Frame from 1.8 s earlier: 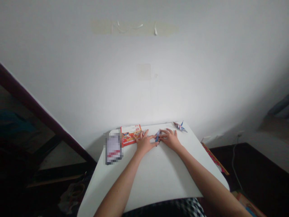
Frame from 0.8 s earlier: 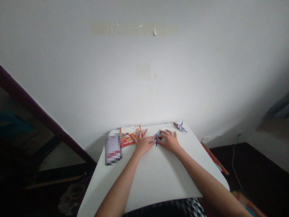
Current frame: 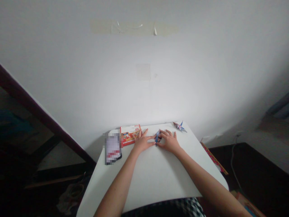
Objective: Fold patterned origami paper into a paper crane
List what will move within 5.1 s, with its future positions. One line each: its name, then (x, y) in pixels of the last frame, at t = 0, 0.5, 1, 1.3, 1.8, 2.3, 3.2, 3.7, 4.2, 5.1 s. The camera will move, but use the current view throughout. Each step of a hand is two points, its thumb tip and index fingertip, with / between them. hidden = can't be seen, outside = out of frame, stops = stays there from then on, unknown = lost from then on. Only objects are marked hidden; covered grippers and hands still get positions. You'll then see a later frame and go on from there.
right hand: (157, 144)/(158, 138) (156, 146)/(158, 137) (159, 139)/(158, 136) (159, 140)/(159, 139) (158, 141)/(158, 140) (158, 141)/(158, 139) (159, 137)/(159, 138) stops

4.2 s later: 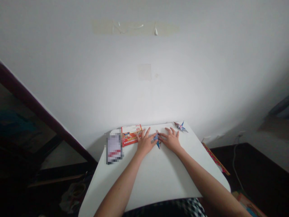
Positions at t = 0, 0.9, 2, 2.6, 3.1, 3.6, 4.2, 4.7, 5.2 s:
partly folded patterned origami paper: (158, 139) (157, 139) (158, 140) (158, 139) (158, 140) (158, 139) (157, 139) (156, 137) (160, 133)
left hand: (157, 141)/(157, 134) (156, 138)/(157, 133) (157, 137)/(157, 132) (157, 138)/(157, 132) (158, 138)/(155, 130) (155, 137)/(153, 132) (153, 137)/(152, 136) (150, 134)/(150, 134) (150, 132)/(150, 129)
right hand: (159, 138)/(159, 133) (159, 138)/(160, 134) (159, 137)/(159, 133) (160, 137)/(160, 135) (160, 137)/(160, 134) (162, 137)/(160, 134) (161, 138)/(161, 137) (162, 137)/(163, 137) (166, 135)/(165, 134)

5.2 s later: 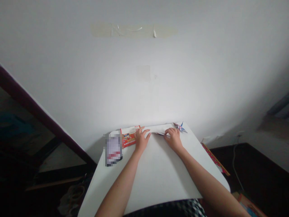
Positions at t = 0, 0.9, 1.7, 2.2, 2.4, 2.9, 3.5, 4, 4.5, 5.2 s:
partly folded patterned origami paper: (160, 134) (157, 138) stops
left hand: (149, 133)/(150, 130) (155, 138)/(154, 133) (155, 140)/(156, 136) (155, 138)/(154, 139) (154, 140)/(154, 138) (154, 141)/(155, 138) (154, 141)/(154, 138) (154, 143)/(155, 138) (154, 143)/(154, 139) (154, 140)/(155, 139)
right hand: (166, 136)/(165, 135) (161, 141)/(158, 139) (160, 140)/(157, 137) (160, 140)/(156, 137) (160, 140)/(156, 137) (160, 140)/(157, 138) (162, 141)/(159, 141) (162, 143)/(159, 141) stops

